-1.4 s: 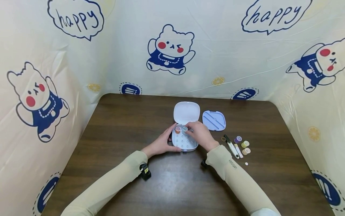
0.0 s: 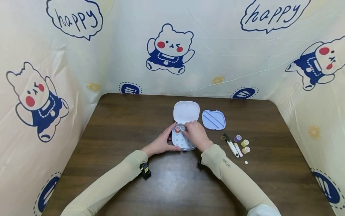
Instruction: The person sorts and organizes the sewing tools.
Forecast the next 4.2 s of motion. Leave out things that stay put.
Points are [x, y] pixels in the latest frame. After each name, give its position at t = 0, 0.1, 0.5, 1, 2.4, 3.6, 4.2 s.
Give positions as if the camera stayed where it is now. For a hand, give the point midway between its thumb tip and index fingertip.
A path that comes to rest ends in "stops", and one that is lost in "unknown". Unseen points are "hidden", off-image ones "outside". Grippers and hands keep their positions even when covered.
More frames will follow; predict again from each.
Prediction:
right hand: [179, 130] [179, 131] [183, 131] [189, 131] [229, 143] [243, 150] [241, 151]

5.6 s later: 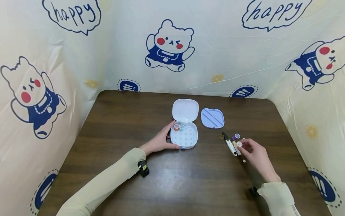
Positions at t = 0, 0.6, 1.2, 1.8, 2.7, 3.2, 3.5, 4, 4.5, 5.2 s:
peach thread spool: [238, 145] [226, 139] [215, 135] [204, 130] [189, 128] [188, 128] stops
right hand: [234, 146] [222, 141] [211, 136] [199, 131] [184, 128] [182, 128] [182, 129] [182, 129] [182, 129] [190, 130]

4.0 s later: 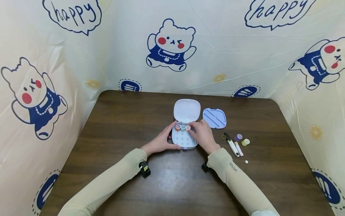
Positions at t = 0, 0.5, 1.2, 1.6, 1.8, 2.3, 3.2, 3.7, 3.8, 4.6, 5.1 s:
right hand: [183, 129] [184, 129] [192, 130] [199, 132] [205, 133] [219, 136] [242, 141] stops

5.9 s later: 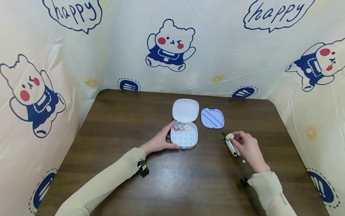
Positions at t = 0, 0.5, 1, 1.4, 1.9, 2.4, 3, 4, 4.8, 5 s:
yellow thread spool: [230, 137] [221, 134] [212, 131] [205, 129] [199, 128] [193, 127] stops
right hand: [227, 138] [217, 135] [208, 132] [201, 130] [194, 128] [189, 128] stops

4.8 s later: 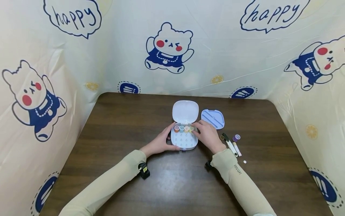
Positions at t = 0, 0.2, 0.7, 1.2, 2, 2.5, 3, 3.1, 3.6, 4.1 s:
purple thread spool: [237, 138] [237, 138] [237, 138] [237, 138] [237, 138] [236, 138] [236, 138] [236, 138] [236, 136] [226, 134]
right hand: [187, 130] [187, 130] [193, 130] [209, 132] [233, 137] [233, 138] [232, 138] [232, 138] [232, 136] [223, 134]

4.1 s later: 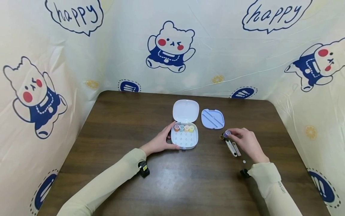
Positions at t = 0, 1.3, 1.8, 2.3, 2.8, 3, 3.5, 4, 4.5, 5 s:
purple thread spool: [227, 134] [202, 130] [192, 132] [183, 131] [179, 132] stops
right hand: [223, 133] [198, 130] [186, 132] [178, 133] [173, 132] [172, 133] [171, 133] [172, 132] [172, 131] [177, 131]

